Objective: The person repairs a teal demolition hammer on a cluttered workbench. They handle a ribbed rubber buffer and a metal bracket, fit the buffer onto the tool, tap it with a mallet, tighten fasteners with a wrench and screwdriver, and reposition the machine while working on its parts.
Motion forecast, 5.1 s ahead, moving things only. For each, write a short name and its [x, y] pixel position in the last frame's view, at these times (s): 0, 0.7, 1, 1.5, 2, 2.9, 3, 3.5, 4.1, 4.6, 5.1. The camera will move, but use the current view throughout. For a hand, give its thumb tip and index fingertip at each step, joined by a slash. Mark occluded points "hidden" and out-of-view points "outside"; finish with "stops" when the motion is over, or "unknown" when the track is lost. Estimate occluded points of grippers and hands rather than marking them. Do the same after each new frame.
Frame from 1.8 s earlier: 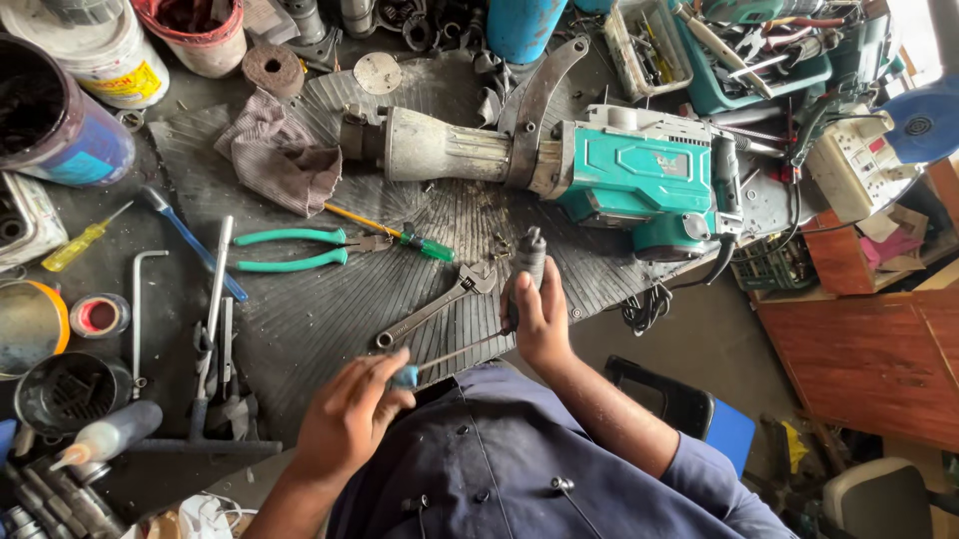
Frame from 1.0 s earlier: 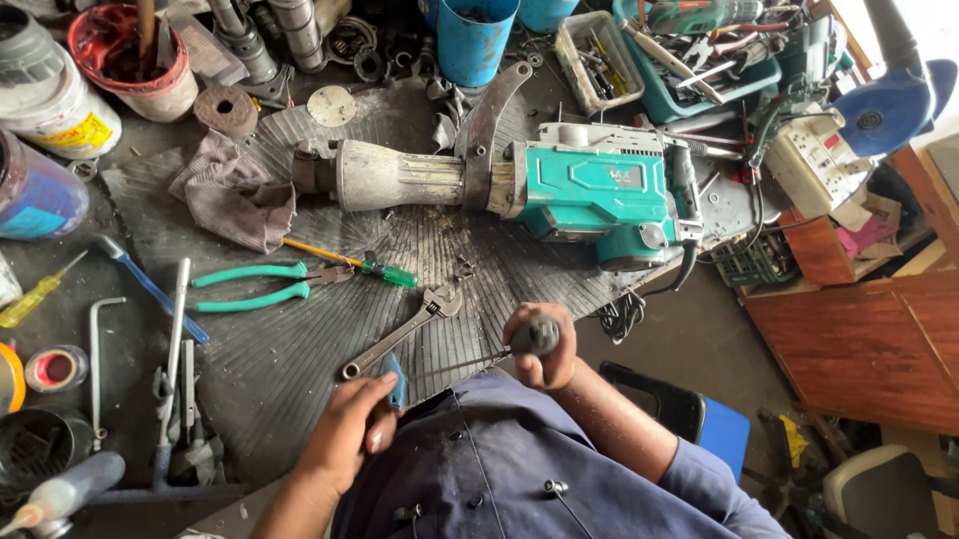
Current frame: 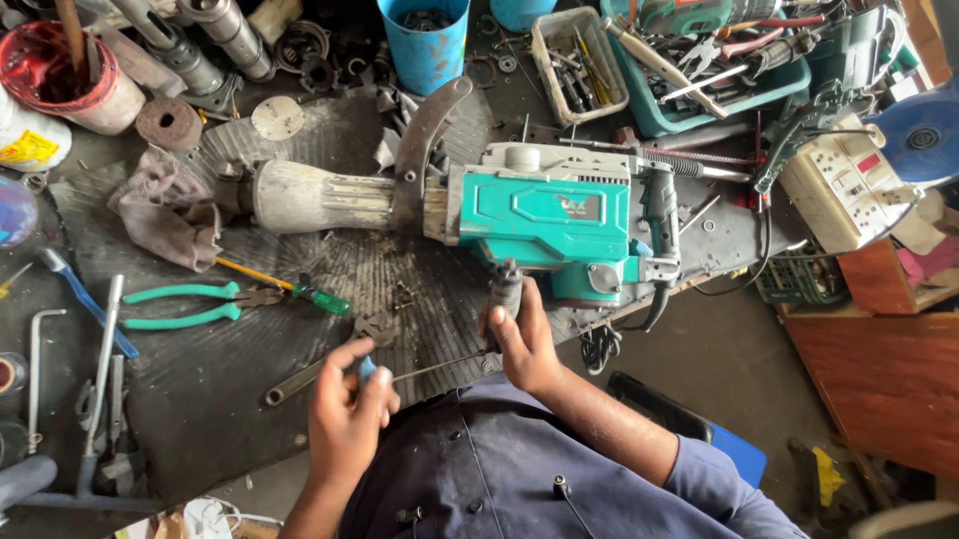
blue-handled hex driver: [393, 377] [419, 336] [430, 332] stops
ribbed black rubber grip: [505, 299] [530, 242] [507, 243] [498, 244] [503, 250] [511, 243] [508, 246] [456, 299] [315, 374] [290, 371] [371, 313]
curved metal handle bracket: [420, 147] [420, 147] [420, 147] [420, 147] [420, 147] [420, 147] [420, 147] [420, 147] [426, 141] [429, 208] [452, 220]
left hand: [382, 372]/[373, 346] [424, 355]/[414, 339] [444, 336]/[431, 309] [487, 314]/[477, 307] [483, 320]/[472, 308] [389, 307]/[382, 301] [395, 301]/[389, 291] [477, 334]/[454, 304] [345, 384]/[327, 364] [319, 389]/[304, 368] [382, 339]/[356, 285]
right hand: [497, 310]/[496, 289] [526, 253]/[513, 232] [502, 259]/[491, 241] [494, 260]/[486, 245] [497, 263]/[489, 246] [504, 257]/[494, 236] [500, 261]/[490, 240] [471, 311]/[454, 256] [453, 67]/[450, 76] [477, 260]/[490, 249] [475, 295]/[515, 255]

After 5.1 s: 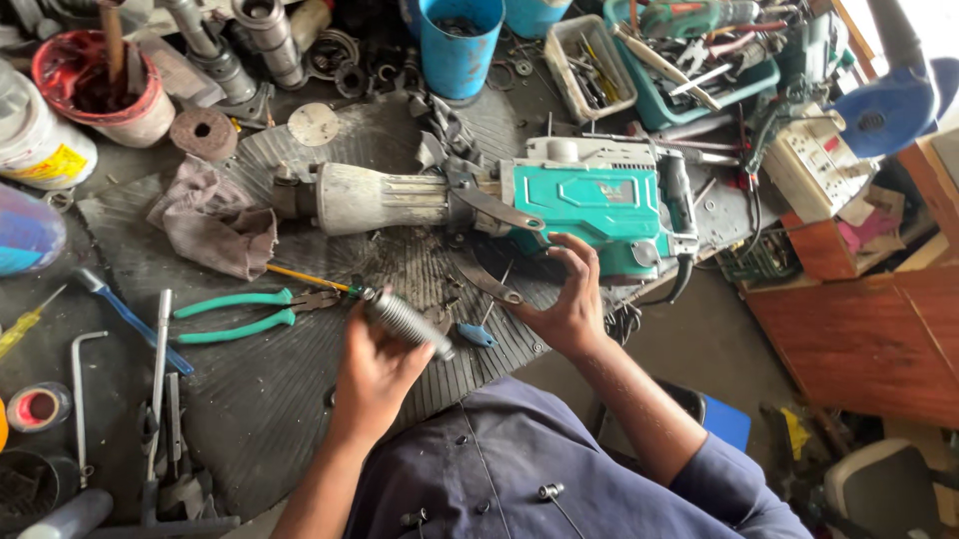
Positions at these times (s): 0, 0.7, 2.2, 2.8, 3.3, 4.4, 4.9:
ribbed black rubber grip: [408, 322] [474, 266] [475, 257] [490, 245] [487, 240] [472, 283] [470, 279]
curved metal handle bracket: [489, 225] [465, 213] [461, 196] [455, 205] [453, 204] [444, 198] [451, 219]
left hand: [422, 346]/[388, 296] [489, 292]/[466, 252] [492, 256]/[458, 214] [516, 252]/[486, 224] [513, 247]/[486, 217] [486, 230]/[485, 227] [475, 249]/[473, 225]
right hand: [506, 295]/[545, 253] [495, 323]/[505, 305] [511, 225]/[501, 208] [497, 205]/[484, 196] [504, 198]/[485, 189] [471, 225]/[459, 203] [491, 246]/[472, 224]

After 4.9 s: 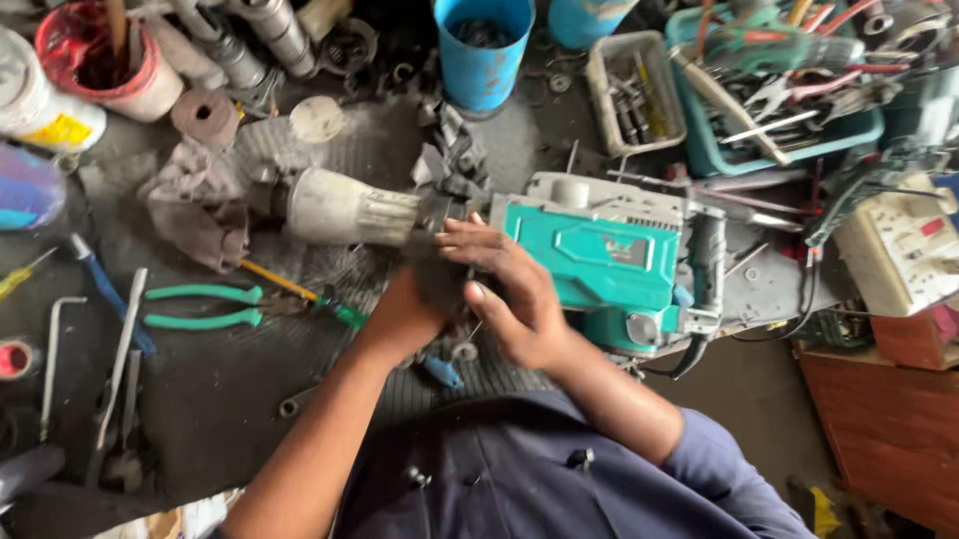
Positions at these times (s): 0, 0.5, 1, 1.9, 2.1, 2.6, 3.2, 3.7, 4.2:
ribbed black rubber grip: [454, 307] [468, 314] [455, 312] [457, 314] [457, 311] [451, 323] [469, 310] [465, 321] [487, 272]
curved metal handle bracket: [433, 247] [436, 235] [435, 244] [436, 242] [438, 243] [441, 246] [450, 225] [441, 226] [481, 212]
left hand: [465, 277]/[472, 248] [475, 274]/[479, 248] [476, 321]/[469, 290] [488, 307]/[467, 279] [491, 315]/[466, 281] [447, 365]/[412, 289] [460, 349]/[469, 261] [446, 360]/[467, 284] [464, 332]/[488, 198]
right hand: [464, 288]/[445, 262] [470, 281]/[460, 258] [458, 305]/[456, 280] [486, 296]/[461, 277] [484, 365]/[467, 264] [459, 358]/[477, 283] [481, 348]/[483, 259] [468, 365]/[477, 284] [496, 334]/[518, 203]

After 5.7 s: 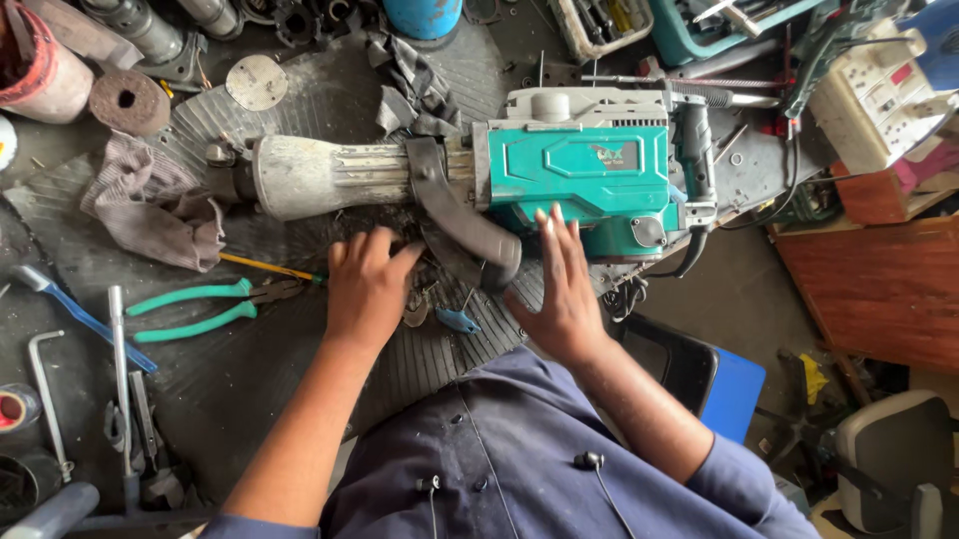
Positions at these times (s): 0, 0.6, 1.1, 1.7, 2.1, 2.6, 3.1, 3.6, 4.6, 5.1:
ribbed black rubber grip: [496, 274] [496, 274] [496, 274] [496, 274] [496, 274] [496, 274] [496, 274] [496, 274] [484, 301] [487, 299]
curved metal handle bracket: [453, 214] [453, 214] [453, 214] [453, 214] [453, 214] [453, 214] [453, 214] [453, 214] [436, 226] [437, 223]
small metal bolt: hidden hidden [413, 361] [405, 350] [397, 343] hidden hidden hidden [454, 312] [457, 294]
left hand: [406, 264]/[419, 245] [411, 352]/[404, 340] [397, 358]/[399, 374] [387, 343]/[398, 376] [382, 364]/[379, 349] [346, 333]/[337, 331] [369, 355]/[358, 327] [412, 340]/[407, 325] [472, 304]/[451, 300] [463, 291]/[457, 284]
right hand: [512, 291]/[546, 218] [452, 347]/[439, 325] [420, 375]/[416, 364] [411, 370]/[406, 357] [412, 358]/[407, 344] [397, 350]/[388, 338] [397, 337]/[392, 316] [502, 315]/[536, 288] [461, 320]/[476, 289] [465, 317]/[482, 286]

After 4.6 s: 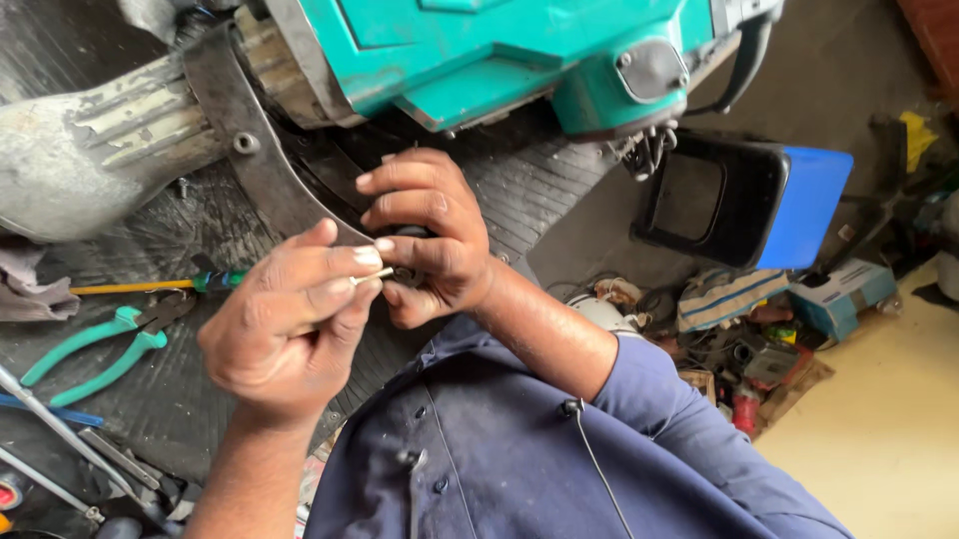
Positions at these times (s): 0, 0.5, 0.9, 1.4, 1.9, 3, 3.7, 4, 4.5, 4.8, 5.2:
ribbed black rubber grip: [405, 252] [406, 249] [415, 242] [407, 254] [411, 256] [426, 253] [420, 248] [423, 233] hidden hidden hidden
curved metal handle bracket: [267, 172] [264, 167] [262, 167] [260, 165] [262, 165] [272, 156] [276, 160] [281, 151] [292, 160] [288, 152] [305, 147]
small metal bolt: [372, 275] [361, 252] [362, 251] hidden hidden hidden [385, 275] [366, 266] stops
left hand: [374, 277]/[336, 284] [361, 253]/[344, 249] [387, 257]/[375, 248] [383, 249]/[371, 246] [394, 261]/[380, 247] [398, 248]/[366, 259] [379, 265]/[369, 266] [329, 280]/[337, 251] [366, 364]/[356, 344] [299, 406]/[279, 394] [328, 356]/[308, 345]
right hand: [378, 290]/[382, 243] [386, 282]/[392, 233] [397, 279]/[404, 230] [398, 281]/[402, 232] [394, 280]/[398, 232] [393, 250]/[412, 214] [398, 259]/[408, 203] [409, 243]/[410, 191] [439, 252]/[412, 170] [425, 246]/[385, 149] [429, 232]/[421, 138]

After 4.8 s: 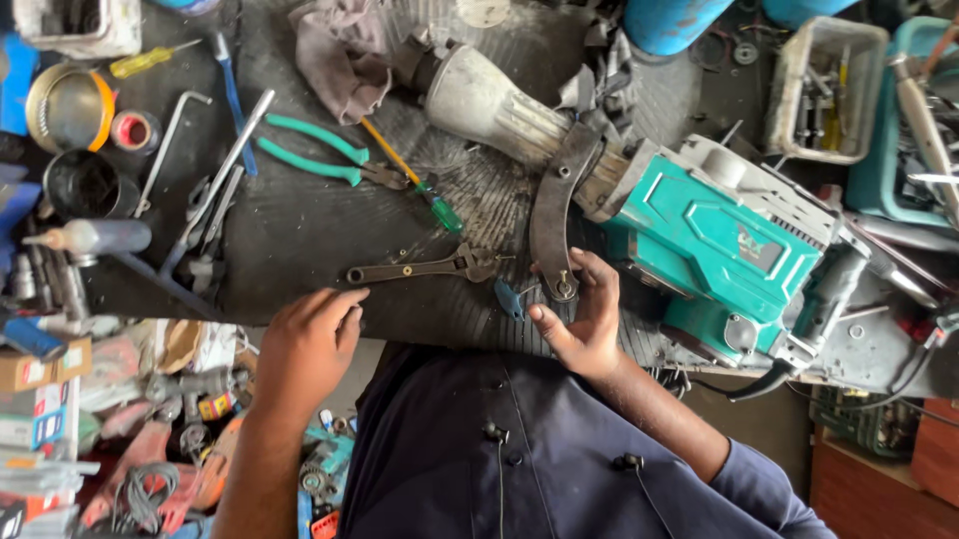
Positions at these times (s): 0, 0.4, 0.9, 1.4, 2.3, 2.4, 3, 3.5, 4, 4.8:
curved metal handle bracket: [551, 210] [559, 216] [568, 214] [564, 216] [539, 216] [537, 216] [534, 217] [529, 220] [525, 222] [532, 218]
adjustable wrench: [427, 268] [427, 268] [427, 268] [427, 268] [453, 221] [492, 232] [517, 234] [535, 253] [522, 256] [517, 258]
left hand: [362, 310]/[365, 292] [413, 305]/[417, 287] [408, 277]/[409, 257] [402, 255]/[406, 233] [379, 271]/[385, 265] [403, 269]/[406, 262] [437, 278]/[432, 277] [446, 289]/[439, 286] [438, 308]/[438, 310] [436, 307]/[435, 315]
right hand: [531, 312]/[577, 253] [537, 308]/[598, 268] [537, 300]/[614, 268] [523, 308]/[599, 265] [510, 298]/[554, 286] [510, 300]/[554, 288] [504, 301]/[554, 290] [506, 304]/[546, 297] [501, 307]/[550, 299] [500, 286]/[534, 260]

